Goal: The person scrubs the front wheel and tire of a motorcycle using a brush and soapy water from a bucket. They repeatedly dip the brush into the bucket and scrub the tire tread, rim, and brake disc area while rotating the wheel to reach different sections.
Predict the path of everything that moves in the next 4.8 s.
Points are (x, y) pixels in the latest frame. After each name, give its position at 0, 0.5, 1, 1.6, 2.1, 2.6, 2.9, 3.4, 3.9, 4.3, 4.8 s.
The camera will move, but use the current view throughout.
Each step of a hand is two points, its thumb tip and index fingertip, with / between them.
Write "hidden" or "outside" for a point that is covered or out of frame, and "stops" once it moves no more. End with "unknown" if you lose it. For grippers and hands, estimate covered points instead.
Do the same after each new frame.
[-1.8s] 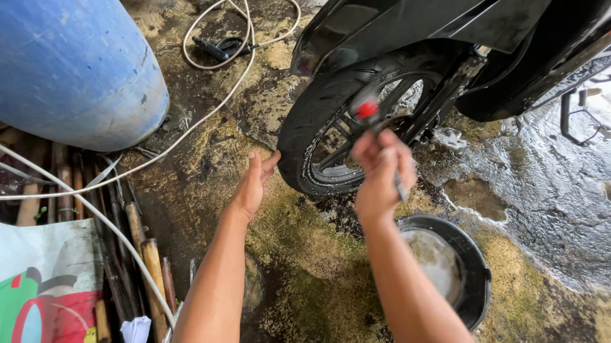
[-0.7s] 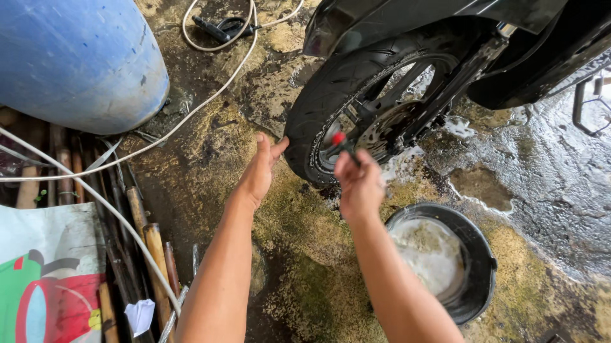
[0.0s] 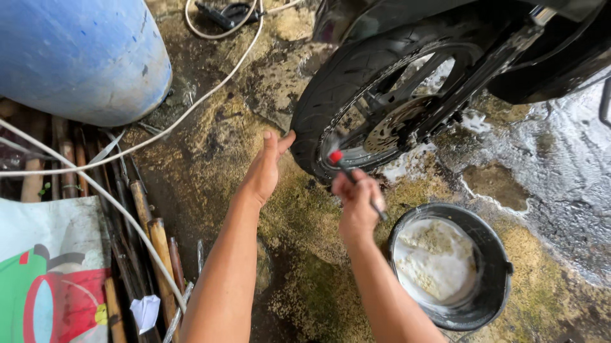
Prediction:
black brush with red collar: (351, 178) (358, 183) (355, 190) (356, 179) (359, 180) (366, 177) (361, 172) (355, 177) (347, 188) (346, 185) (373, 155)
left hand: (264, 130)/(294, 133) (265, 130)/(291, 132) (279, 136)/(294, 136) (300, 169)/(292, 133) (295, 172)/(292, 136) (303, 168)/(294, 134) (301, 167)/(292, 135) (298, 165)/(293, 135) (294, 165)/(292, 135) (276, 164)/(273, 136) (273, 161)/(267, 135)
right hand: (360, 180)/(352, 172) (363, 182)/(357, 177) (363, 191)/(356, 185) (364, 179)/(356, 173) (365, 179)/(358, 173) (372, 178)/(366, 173) (366, 173)/(358, 169) (361, 176)/(353, 171) (353, 187)/(344, 180) (352, 184)/(343, 177) (382, 163)/(371, 148)

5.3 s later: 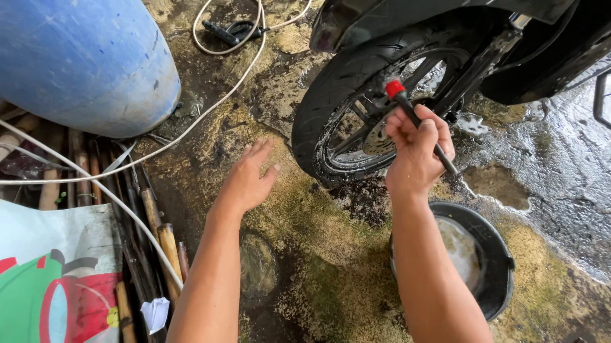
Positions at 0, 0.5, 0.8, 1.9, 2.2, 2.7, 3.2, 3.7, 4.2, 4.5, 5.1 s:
black brush with red collar: (417, 122) (370, 155) (410, 127) (344, 184) (344, 190) (344, 195) (408, 121) (424, 115) (352, 180) (345, 197) (352, 196)
left hand: (278, 167)/(271, 141) (296, 102)/(284, 55) (299, 83)/(315, 38) (300, 85)/(311, 41) (305, 86)/(312, 42) (313, 82)/(314, 38) (312, 85)/(313, 37) (311, 87)/(312, 40) (317, 92)/(314, 45) (311, 126)/(304, 91) (311, 127)/(293, 97)
right hand: (423, 123)/(414, 110) (379, 157)/(365, 150) (424, 130)/(413, 120) (350, 185)/(341, 176) (351, 191)/(343, 183) (349, 195)/(342, 190) (426, 122)/(412, 113) (442, 113)/(428, 106) (357, 178)/(351, 174) (350, 195)/(342, 189) (357, 195)/(349, 193)

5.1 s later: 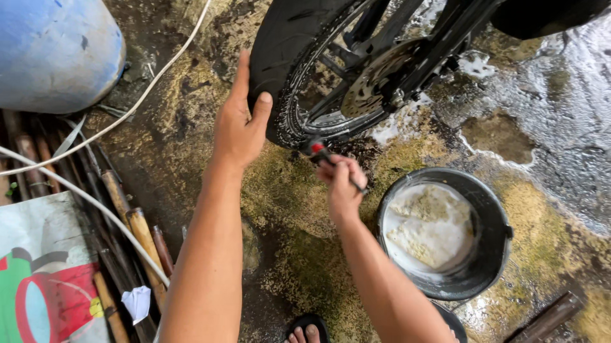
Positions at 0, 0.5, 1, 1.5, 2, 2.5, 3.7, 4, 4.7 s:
black brush with red collar: (333, 165) (345, 170) (449, 202) (444, 238) (459, 253) (463, 245) (359, 179) (359, 160) (341, 160)
black motorcycle front wheel: (351, 48) (358, 57) (349, 76) (349, 76) (349, 76) (349, 76) (355, 52) (354, 37) (371, 40)
black bucket of soapy water: (443, 233) (443, 233) (443, 233) (442, 230) (469, 228) (482, 227) (480, 232) stops
left hand: (268, 92)/(240, 51) (291, 118)/(257, 75) (313, 149)/(272, 114) (400, 255)/(385, 241) (415, 252)/(409, 238) (422, 241)/(414, 230) (287, 123)/(258, 80) (288, 117)/(252, 72) (277, 112)/(240, 71)
right hand: (339, 164)/(330, 161) (352, 167)/(342, 163) (453, 197)/(438, 194) (440, 237)/(433, 238) (457, 247)/(450, 253) (459, 240)/(450, 237) (362, 180)/(357, 175) (364, 161)/(358, 159) (348, 160)/(337, 159)

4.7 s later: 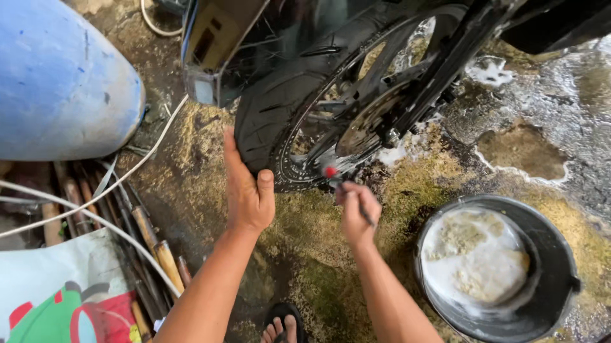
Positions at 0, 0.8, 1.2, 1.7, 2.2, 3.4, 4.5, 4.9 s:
black brush with red collar: (345, 191) (359, 189) (354, 198) (350, 181) (352, 198) (350, 168) (378, 139) (394, 114)
black motorcycle front wheel: (348, 93) (341, 96) (337, 98) (332, 99) (332, 106) (339, 108) stops
left hand: (264, 170)/(227, 134) (300, 187)/(247, 147) (295, 183)/(243, 141) (286, 137)/(248, 91) (261, 144)/(245, 98) (191, 149)/(198, 120) (199, 161)/(198, 127) (209, 175)/(205, 139)
right hand: (352, 190)/(341, 190) (362, 193)/(356, 184) (358, 203)/(353, 193) (355, 181)/(346, 177) (354, 198)/(349, 189) (359, 170)/(343, 157) (364, 149)/(357, 130) (393, 111)/(379, 94)

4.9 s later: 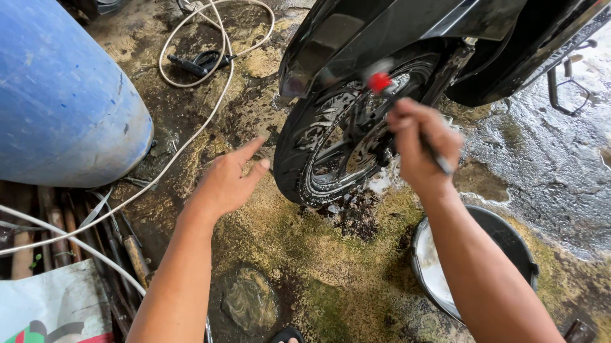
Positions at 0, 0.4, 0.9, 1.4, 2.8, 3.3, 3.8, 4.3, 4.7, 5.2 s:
black brush with red collar: (406, 116) (409, 108) (420, 107) (354, 162) (357, 165) (334, 168) (398, 121) (315, 202) (312, 213) (337, 196)
left hand: (268, 162)/(258, 143) (274, 170)/(268, 149) (271, 169)/(266, 149) (258, 165)/(252, 144) (253, 172)/(249, 147) (247, 170)/(245, 147) stops
right hand: (406, 113)/(396, 105) (411, 104)/(401, 96) (423, 104)/(415, 95) (350, 171)/(342, 162) (360, 175)/(351, 165) (330, 174)/(329, 174) (396, 114)/(391, 110) (311, 209)/(305, 209) (312, 220)/(301, 215) (338, 204)/(330, 197)

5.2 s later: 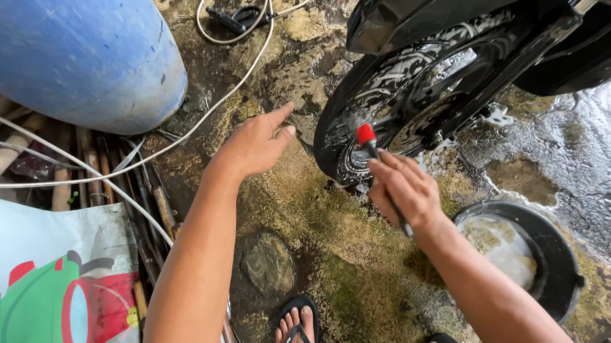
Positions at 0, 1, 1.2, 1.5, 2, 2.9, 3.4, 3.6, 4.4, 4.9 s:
black brush with red collar: (381, 173) (356, 167) (412, 152) (398, 158) (369, 182) (344, 197) (366, 189) (364, 196) (337, 199) (342, 212)
left hand: (289, 135)/(289, 110) (305, 153)/(307, 125) (317, 166)/(317, 125) (319, 183)/(315, 142) (308, 197)/(315, 159) (270, 158)/(272, 126) (328, 89)/(325, 40) (344, 84)/(353, 34) (328, 87)/(350, 44) (325, 91)/(340, 43)
right hand: (380, 182)/(373, 174) (352, 173)/(343, 170) (408, 156)/(398, 149) (394, 163)/(385, 158) (365, 191)/(356, 183) (342, 201)/(334, 200) (359, 193)/(356, 190) (357, 197)/(356, 201) (329, 201)/(327, 199) (336, 214)/(330, 215)

